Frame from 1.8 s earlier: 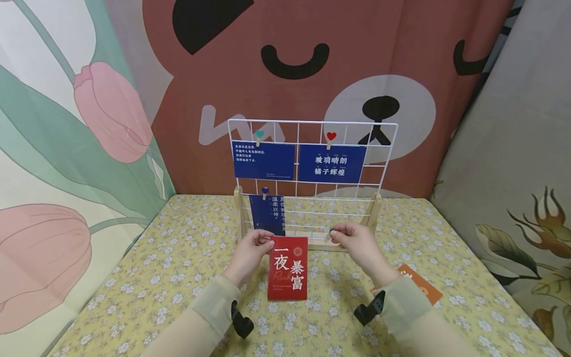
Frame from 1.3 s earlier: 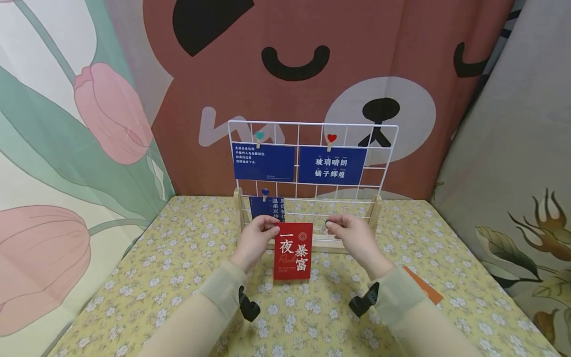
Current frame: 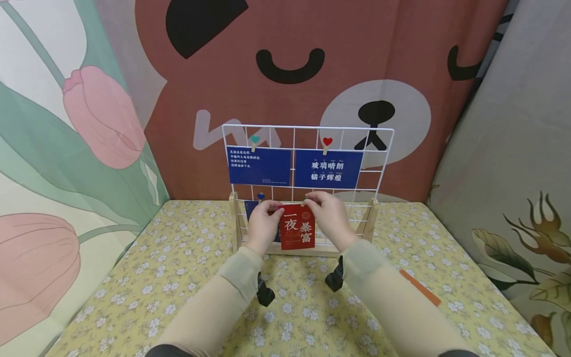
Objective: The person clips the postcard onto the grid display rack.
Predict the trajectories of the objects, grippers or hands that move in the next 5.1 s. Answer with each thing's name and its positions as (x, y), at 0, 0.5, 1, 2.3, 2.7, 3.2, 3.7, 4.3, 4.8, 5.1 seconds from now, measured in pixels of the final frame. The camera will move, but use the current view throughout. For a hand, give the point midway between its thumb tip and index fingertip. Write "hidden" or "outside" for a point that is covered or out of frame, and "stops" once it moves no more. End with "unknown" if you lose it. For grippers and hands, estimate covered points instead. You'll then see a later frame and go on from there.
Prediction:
orange postcard: (420, 288) (420, 288) (420, 288) (420, 288) (420, 288) (420, 288) (420, 288) (420, 288) (404, 302) (406, 302)
left hand: (285, 207) (287, 206) (288, 206) (286, 208) (293, 219) (303, 240) (316, 257) (336, 278) (339, 283) (338, 283)
right hand: (308, 198) (302, 196) (300, 198) (304, 198) (314, 215) (334, 237) (377, 251) (418, 279) (424, 291) (431, 300)

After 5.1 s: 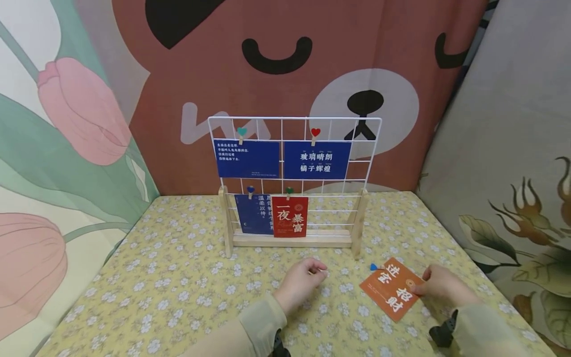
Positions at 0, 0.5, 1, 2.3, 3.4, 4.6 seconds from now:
orange postcard: (393, 290) (383, 295) (347, 310) (285, 309) (280, 306) (282, 298)
light blue heart clothespin: (374, 267) (374, 267) (374, 267) (374, 267) (359, 267) (349, 249)
left hand: (330, 273) (328, 273) (318, 268) (278, 277) (278, 276) (278, 267)
right hand: (419, 286) (405, 283) (365, 289) (317, 273) (367, 271) (352, 249)

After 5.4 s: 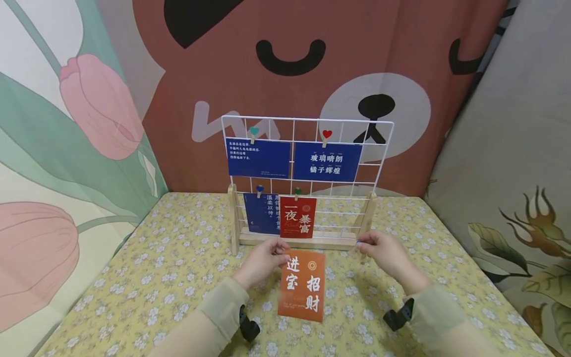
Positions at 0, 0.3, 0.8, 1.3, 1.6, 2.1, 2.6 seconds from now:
orange postcard: (302, 284) (313, 269) (324, 250) (331, 230) (332, 224) stops
light blue heart clothespin: (360, 244) (361, 236) (363, 224) (356, 210) (352, 203) (345, 196) (344, 195)
left hand: (292, 254) (302, 241) (313, 226) (321, 210) (323, 206) (325, 203) (325, 202)
right hand: (359, 242) (361, 235) (365, 221) (361, 207) (357, 199) (349, 192) (346, 191)

